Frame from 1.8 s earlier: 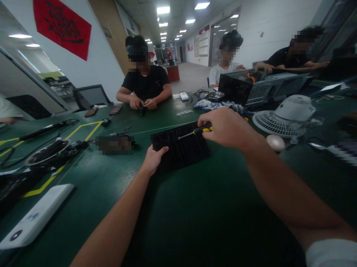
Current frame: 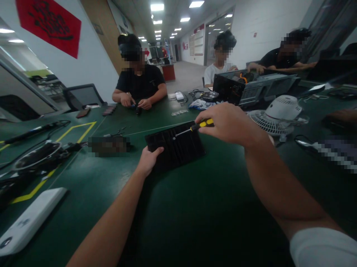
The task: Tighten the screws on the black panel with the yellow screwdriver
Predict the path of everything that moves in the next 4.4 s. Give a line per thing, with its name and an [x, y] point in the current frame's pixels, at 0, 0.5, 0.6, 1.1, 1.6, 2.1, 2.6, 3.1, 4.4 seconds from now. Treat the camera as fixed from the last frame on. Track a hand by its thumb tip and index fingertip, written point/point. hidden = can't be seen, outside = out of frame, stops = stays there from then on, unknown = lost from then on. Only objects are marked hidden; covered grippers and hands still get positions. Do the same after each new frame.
right hand: [200, 128]/[196, 124] [196, 130]/[191, 126] [196, 130]/[191, 126] [196, 130]/[191, 126] [197, 132]/[195, 131] [203, 129]/[201, 129] [198, 131]/[194, 128] [196, 132]/[191, 130] [199, 131]/[192, 127]

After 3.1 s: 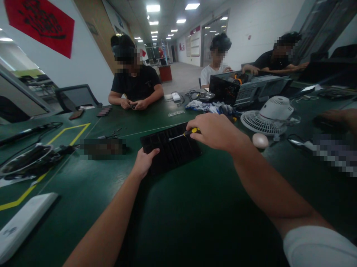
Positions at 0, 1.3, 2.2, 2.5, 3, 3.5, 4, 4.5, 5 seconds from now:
yellow and black screwdriver: [187, 133] [188, 132] [188, 140] [190, 133] [188, 134] [188, 134] [188, 134] [188, 134] [189, 129]
right hand: [192, 134]/[187, 131] [195, 132]/[188, 128] [193, 139]/[192, 137] [194, 132]/[195, 132] [192, 131]/[193, 133] [191, 132]/[192, 133] [191, 132]/[192, 133] [191, 132]/[191, 132] [192, 129]/[189, 127]

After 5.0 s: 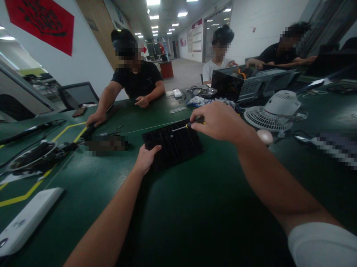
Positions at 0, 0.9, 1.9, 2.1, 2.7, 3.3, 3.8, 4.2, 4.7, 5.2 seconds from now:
yellow and black screwdriver: [190, 125] [188, 128] [188, 129] [188, 130] [188, 130] [188, 130] [187, 132] [192, 125] [188, 128] [188, 130]
right hand: [193, 125]/[191, 123] [192, 128]/[188, 126] [193, 131]/[187, 128] [196, 130]/[187, 128] [195, 130]/[188, 128] [196, 130]/[190, 128] [190, 128]/[194, 130] [195, 125]/[195, 123] [192, 128]/[191, 126] [191, 130]/[190, 127]

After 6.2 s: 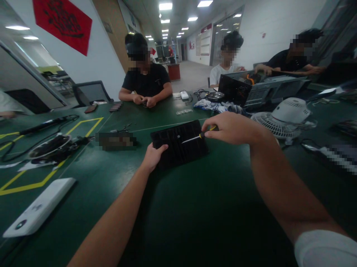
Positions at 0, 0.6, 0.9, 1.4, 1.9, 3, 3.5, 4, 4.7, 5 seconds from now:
yellow and black screwdriver: [202, 135] [202, 113] [209, 123] [209, 125] [209, 124] [217, 104] [210, 125] [197, 125] [197, 129] [198, 129]
right hand: [206, 134]/[203, 134] [201, 118]/[205, 120] [208, 127]/[208, 129] [208, 130]/[209, 129] [207, 130]/[208, 128] [213, 110]/[215, 106] [217, 126]/[210, 124] [203, 126]/[200, 123] [200, 130]/[199, 127] [200, 129]/[200, 127]

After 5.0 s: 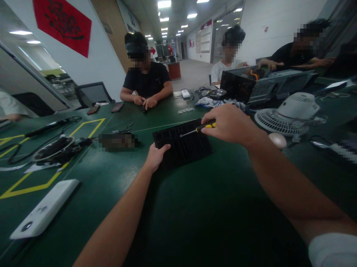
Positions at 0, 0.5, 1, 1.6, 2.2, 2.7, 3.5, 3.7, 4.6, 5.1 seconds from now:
right hand: [202, 128]/[202, 126] [206, 126]/[202, 123] [203, 126]/[197, 124] [203, 125]/[197, 124] [201, 125]/[198, 122] [200, 124]/[200, 123] [201, 125]/[199, 123] [201, 126]/[198, 124] [202, 121]/[205, 125] [211, 125]/[206, 121]

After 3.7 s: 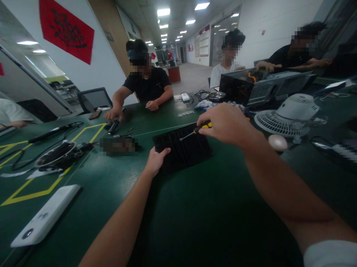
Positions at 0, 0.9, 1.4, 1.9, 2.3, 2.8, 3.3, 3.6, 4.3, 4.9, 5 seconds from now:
right hand: [201, 129]/[198, 127] [202, 124]/[205, 128] [211, 128]/[205, 124] [205, 129]/[201, 125] [203, 130]/[203, 128] [204, 131]/[205, 130] [202, 130]/[205, 129] [202, 131]/[206, 130] [202, 128]/[207, 130] [211, 131]/[207, 128] [209, 131]/[206, 128]

